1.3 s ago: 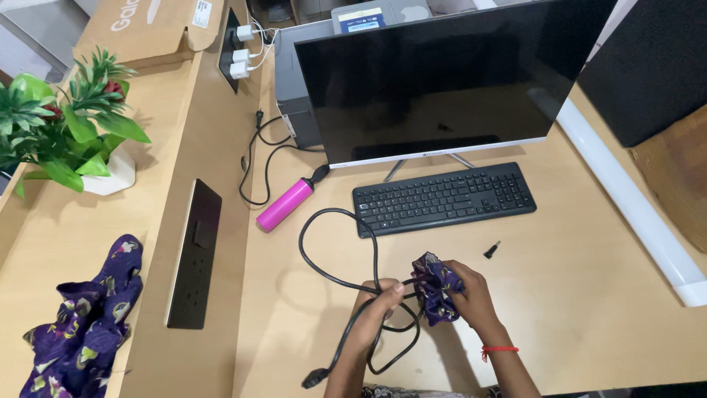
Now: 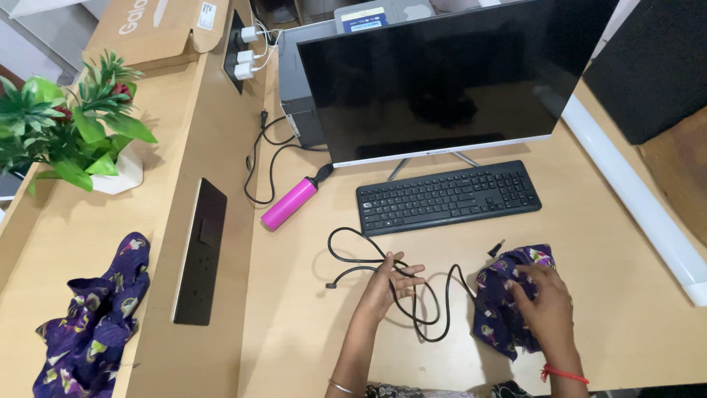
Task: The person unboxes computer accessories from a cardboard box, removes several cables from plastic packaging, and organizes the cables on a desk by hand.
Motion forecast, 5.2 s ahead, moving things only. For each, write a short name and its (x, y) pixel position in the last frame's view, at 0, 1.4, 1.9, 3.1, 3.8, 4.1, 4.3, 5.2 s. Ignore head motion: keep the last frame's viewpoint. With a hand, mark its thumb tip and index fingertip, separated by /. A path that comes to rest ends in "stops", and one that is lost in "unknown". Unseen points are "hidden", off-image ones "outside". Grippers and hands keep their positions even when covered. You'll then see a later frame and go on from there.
black cable: (407, 287) (385, 294) (342, 281) (387, 265) (383, 240) (436, 273) (448, 293) (411, 245)
purple floral cloth: (510, 301) (538, 296) stops
left hand: (390, 256)/(404, 260) (383, 355)/(397, 356) (321, 296)/(349, 282) (368, 248)/(394, 264) (398, 234)/(392, 219) (436, 277)/(442, 279) (444, 313)/(440, 325) (382, 253)/(383, 269)
right hand: (509, 283)/(517, 268) (407, 285)/(408, 284) (391, 309)/(384, 314) (403, 259)/(395, 276) (424, 277)/(430, 278) (451, 268)/(454, 262) (443, 282)/(451, 261) (439, 254)/(443, 249)

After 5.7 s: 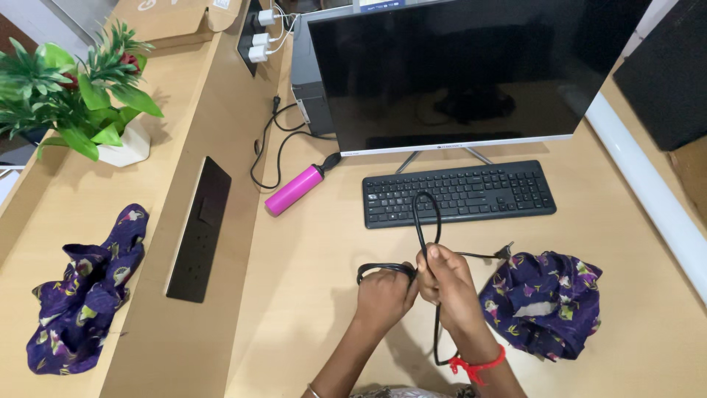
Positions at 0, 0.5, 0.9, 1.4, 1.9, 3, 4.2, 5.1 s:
black cable: (418, 263) (425, 238) (416, 269) (371, 258) (420, 276) (427, 296) (438, 266) (419, 269)
left hand: (415, 275)/(404, 270) (392, 281)/(377, 293) (371, 314)/(364, 336) (369, 254)/(375, 249) (432, 286)/(431, 305) (407, 278)/(422, 308) (431, 280)/(439, 292) (399, 252)/(407, 286)
right hand: (434, 247)/(423, 270) (539, 222)/(523, 247) (488, 212)/(479, 233) (406, 287)/(413, 305) (426, 314)/(437, 299) (455, 267)/(436, 282) (439, 280)/(455, 267) (423, 259)/(414, 260)

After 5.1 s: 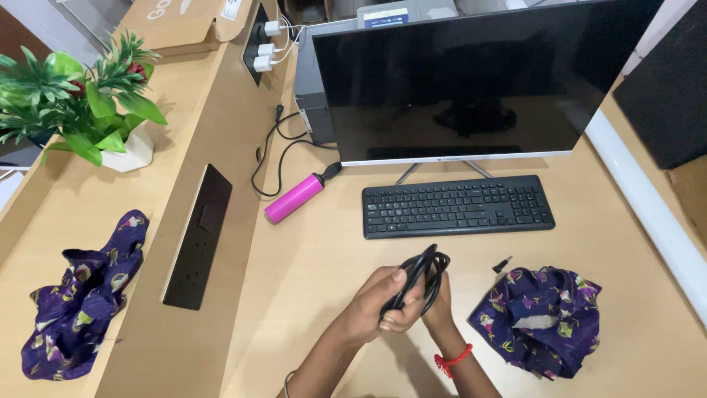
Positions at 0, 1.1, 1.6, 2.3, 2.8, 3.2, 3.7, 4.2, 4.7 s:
black cable: (418, 282) (326, 220) (330, 220) (419, 282) (421, 310) (413, 296) (400, 298) (393, 291) (399, 294)
left hand: (397, 266)/(404, 300) (277, 202)/(293, 223) (294, 204)/(318, 215) (418, 274)/(413, 300) (417, 288)/(411, 329) (408, 283)/(401, 318) (396, 273)/(392, 312) (391, 271)/(390, 306) (400, 278)/(395, 310)
right hand: (422, 272)/(413, 272) (434, 272)/(435, 264) (399, 311)/(403, 301) (423, 290)/(435, 278) (431, 283)/(436, 280) (431, 290)/(429, 268) (427, 290)/(423, 274) (424, 286)/(416, 267) (420, 290)/(415, 269)

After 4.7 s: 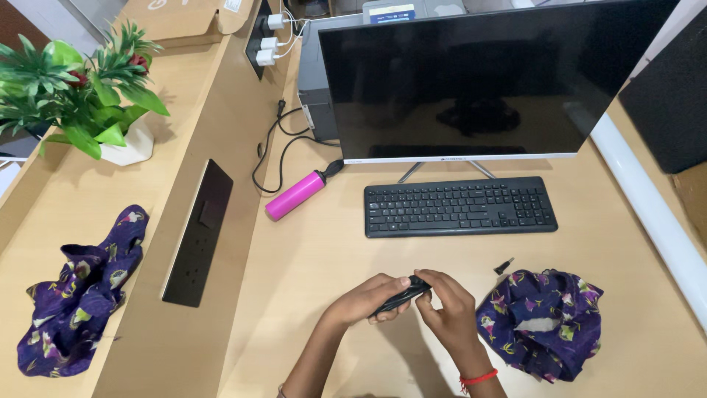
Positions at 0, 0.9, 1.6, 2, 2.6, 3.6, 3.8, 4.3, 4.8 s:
black cable: (402, 295) (400, 295) (380, 286) (378, 283) (386, 288) (397, 293) (394, 297) (395, 301) (392, 305)
left hand: (403, 279)/(398, 311) (410, 296)/(398, 307) (384, 289)/(373, 294) (388, 285)/(381, 284) (390, 292)/(393, 280) (405, 295)/(400, 277) (402, 297)/(399, 280) (408, 312)/(407, 291) (399, 305)/(400, 290)
right hand: (423, 291)/(419, 271) (418, 297)/(418, 285) (395, 302)/(398, 282) (404, 300)/(401, 280) (407, 294)/(403, 274) (412, 293)/(418, 287) (407, 299)/(414, 278) (404, 310)/(413, 293) (407, 309)/(415, 299)

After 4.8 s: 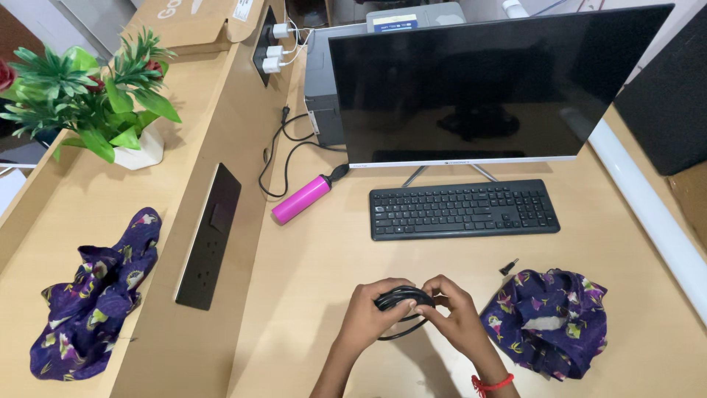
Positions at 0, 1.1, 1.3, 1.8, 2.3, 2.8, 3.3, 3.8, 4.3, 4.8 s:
black cable: (403, 305) (380, 334) (374, 333) (401, 351) (534, 339) outside outside hidden hidden hidden
purple floral cloth: (547, 323) (547, 323) (547, 323) (547, 323) (547, 323) (547, 323) (547, 323) (547, 323) (417, 320) (380, 320)
left hand: (412, 304)/(412, 290) (381, 313)/(387, 311) (368, 314)/(377, 305) (405, 331)/(408, 318) (544, 324)/(544, 308) outside outside (520, 301)/(515, 277) (385, 310)/(381, 298) (341, 238)/(337, 228)
right hand: (418, 310)/(425, 299) (395, 306)/(397, 296) (387, 318)/(395, 295) (427, 349)/(423, 337) (567, 346)/(550, 338) outside outside unknown

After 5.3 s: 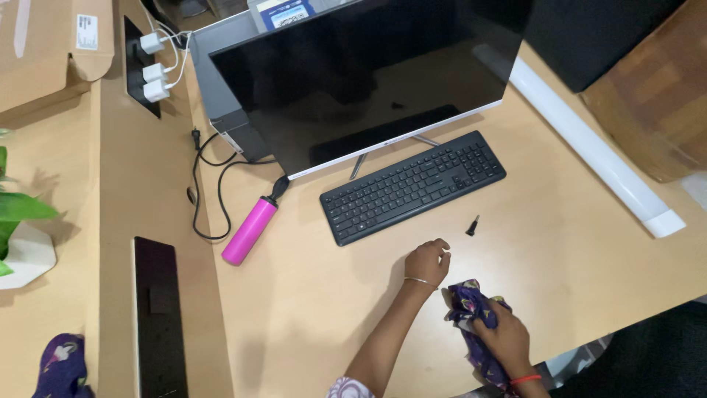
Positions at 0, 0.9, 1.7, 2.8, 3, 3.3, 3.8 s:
purple floral cloth: (477, 323) (527, 281) outside (408, 308) (410, 306) (410, 304) (393, 314)
small black adapter plug: (473, 226) (524, 235) hidden hidden hidden hidden hidden
pink hand pump: (251, 229) (251, 229) (251, 229) (251, 229) (251, 229) (270, 222) (327, 301)
left hand: (448, 256)/(446, 249) (515, 234)/(516, 230) outside (315, 251)/(294, 236) (276, 246)/(248, 232) (279, 251)/(255, 238) (353, 317)/(348, 305)
right hand: (473, 320)/(487, 301) (531, 269)/(537, 237) outside (393, 317)/(384, 293) (392, 321)/(382, 290) (394, 323)/(385, 291) (386, 310)/(387, 305)

